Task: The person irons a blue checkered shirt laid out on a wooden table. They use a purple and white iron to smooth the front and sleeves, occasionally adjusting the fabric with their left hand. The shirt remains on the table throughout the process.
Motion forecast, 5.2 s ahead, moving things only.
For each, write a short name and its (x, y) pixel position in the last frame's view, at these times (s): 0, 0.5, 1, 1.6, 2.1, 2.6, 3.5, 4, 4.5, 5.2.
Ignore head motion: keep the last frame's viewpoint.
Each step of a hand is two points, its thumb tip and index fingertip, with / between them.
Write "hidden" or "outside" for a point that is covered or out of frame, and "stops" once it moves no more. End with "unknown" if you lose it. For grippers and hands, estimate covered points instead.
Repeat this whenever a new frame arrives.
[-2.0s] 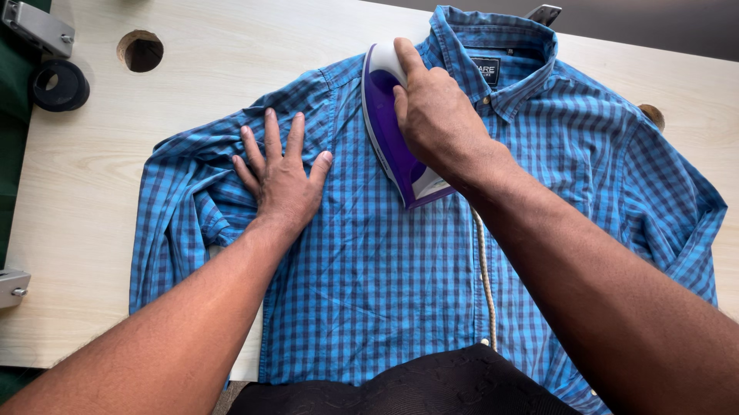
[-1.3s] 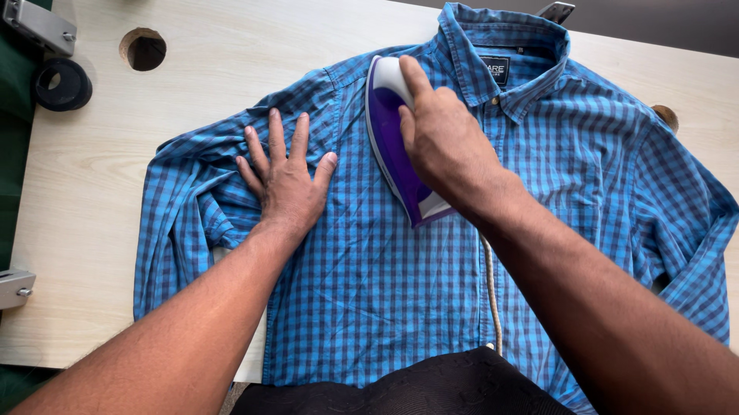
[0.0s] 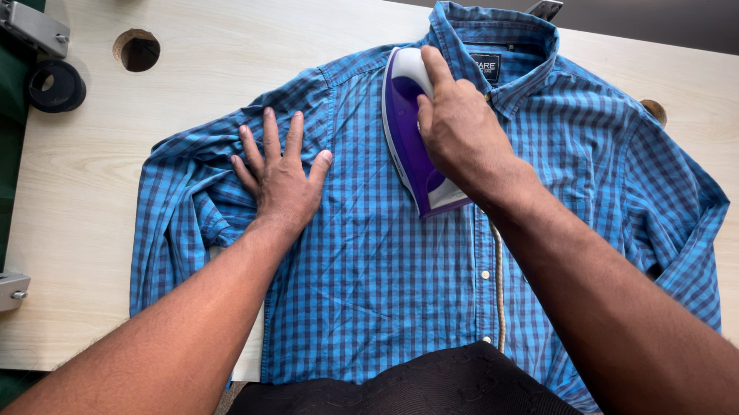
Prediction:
purple and white iron: (426, 136) (436, 142) (443, 157) (441, 140) (434, 166) (432, 148) (417, 158) (393, 191) (391, 170) (390, 177)
left hand: (328, 157)/(299, 117) (322, 155)/(298, 116) (320, 154)/(299, 115) (320, 154)/(298, 115) (319, 153)/(297, 115) (319, 153)/(297, 115) (317, 154)/(295, 116) stops
right hand: (422, 95)/(430, 51) (434, 103)/(444, 58) (444, 123)/(454, 78) (441, 102)/(452, 57) (435, 133)/(446, 87) (426, 109)/(437, 63) (409, 122)/(418, 74) (382, 165)/(382, 115) (378, 137)/(382, 89) (381, 144)/(387, 98)

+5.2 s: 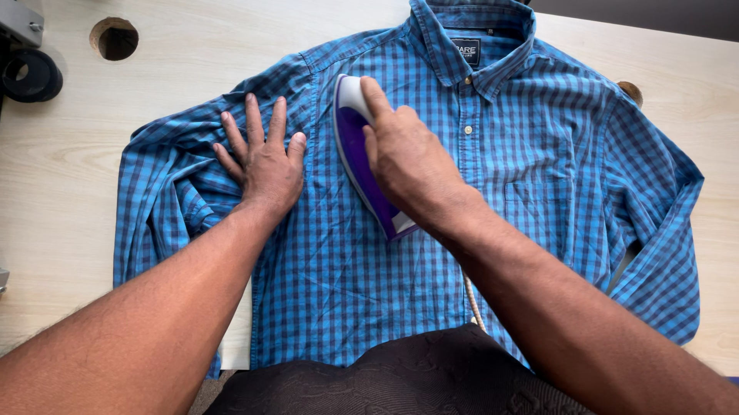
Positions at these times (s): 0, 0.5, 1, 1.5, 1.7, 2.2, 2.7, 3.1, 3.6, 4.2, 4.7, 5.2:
purple and white iron: (379, 159) (379, 145) (414, 161) (432, 139) (433, 160) (434, 147) (424, 189) (428, 161) (417, 212) (410, 210) (401, 223) (406, 243)
right hand: (369, 126)/(374, 79) (367, 109)/(373, 62) (409, 127)/(417, 79) (431, 102)/(443, 57) (434, 129)/(447, 82) (435, 108)/(453, 62) (426, 167)/(446, 120) (431, 126)/(452, 83) (417, 188)/(437, 139) (406, 182)/(421, 131) (394, 193)/(406, 142) (400, 218)/(410, 167)

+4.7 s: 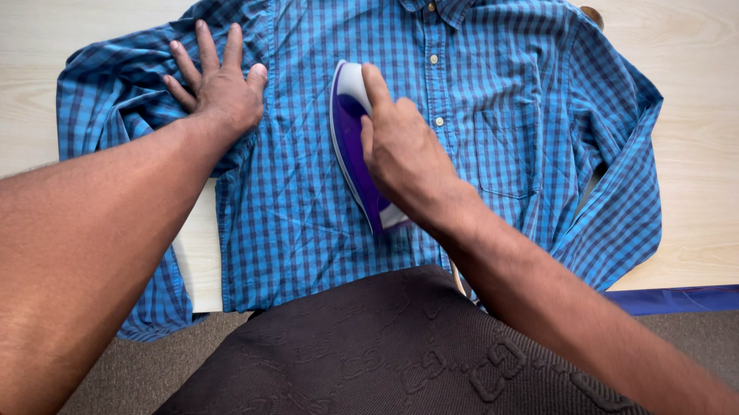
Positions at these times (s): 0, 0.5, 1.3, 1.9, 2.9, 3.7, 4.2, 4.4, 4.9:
purple and white iron: (372, 150) (377, 170) (376, 210) (377, 282) (380, 291) (364, 294) (349, 301) (335, 321) (345, 309)
left hand: (262, 72)/(236, 27) (262, 76)/(238, 31) (265, 209)/(242, 160) (270, 245)/(254, 197) (281, 277)/(268, 227) (281, 277)/(264, 228) (273, 278)/(261, 229) (272, 277)/(258, 228) (275, 283)/(247, 226)
right hand: (362, 116)/(374, 59) (370, 141)/(378, 86) (364, 178)/(368, 128) (364, 254)/(367, 199) (372, 260)/(378, 206) (354, 264)/(354, 214) (335, 272)/(333, 222) (323, 292)/(313, 237) (332, 281)/(330, 225)

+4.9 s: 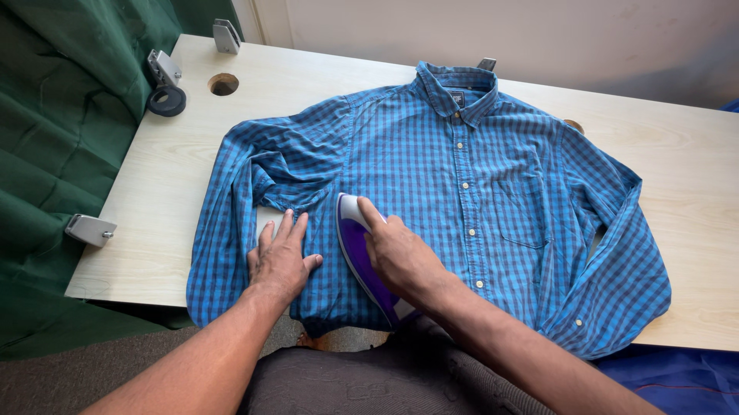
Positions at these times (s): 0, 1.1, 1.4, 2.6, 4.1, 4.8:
purple and white iron: (376, 261) (390, 252) (400, 227) (425, 242) (440, 230) (430, 245)
right hand: (368, 234)/(369, 196) (384, 227)/(389, 192) (396, 195)/(402, 163) (426, 211)/(435, 181) (441, 199)/(458, 165) (432, 218)/(447, 185)

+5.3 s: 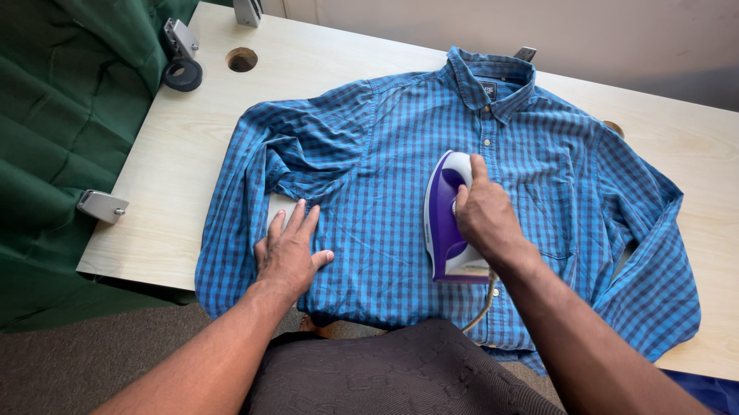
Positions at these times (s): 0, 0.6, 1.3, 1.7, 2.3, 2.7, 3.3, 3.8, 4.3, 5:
purple and white iron: (456, 219) (452, 221) (432, 227) (428, 211) (438, 249) (439, 229) (443, 215) (445, 234) (445, 203) (448, 215)
right hand: (465, 187)/(482, 159) (456, 188)/(474, 156) (433, 197)/(449, 165) (428, 177)/(443, 145) (439, 223)/(452, 188) (442, 197)/(455, 167) (442, 182)/(455, 149) (448, 206)/(459, 172) (445, 170)/(456, 139) (449, 185)/(465, 153)

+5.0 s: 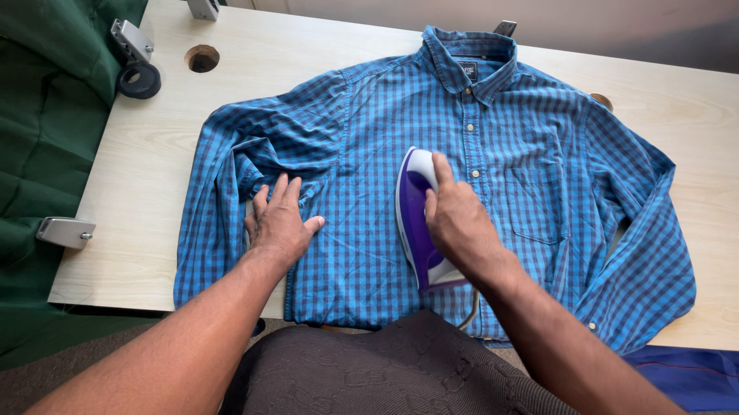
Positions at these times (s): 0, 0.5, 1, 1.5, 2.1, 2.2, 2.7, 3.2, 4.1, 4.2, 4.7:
purple and white iron: (430, 220) (428, 187) (422, 242) (419, 195) (424, 217) (427, 218) (435, 174) (401, 194) (424, 173) (425, 165) (433, 184)
left hand: (320, 224)/(297, 182) (321, 222)/(295, 178) (321, 220)/(293, 178) (322, 217)/(293, 173) (320, 216)/(291, 174) (320, 215)/(291, 174) (321, 214)/(291, 170) (320, 214)/(290, 171) (323, 215)/(286, 167) (324, 218)/(285, 165) (325, 221)/(279, 162)
right hand: (429, 190)/(444, 154) (427, 154)/(444, 116) (420, 219)/(430, 179) (417, 160)/(428, 124) (422, 183)/(433, 146) (428, 187)/(440, 152) (436, 139)/(451, 105) (395, 159)/(403, 125) (423, 138)/(433, 105) (420, 128)/(433, 92) (434, 153)/(446, 119)

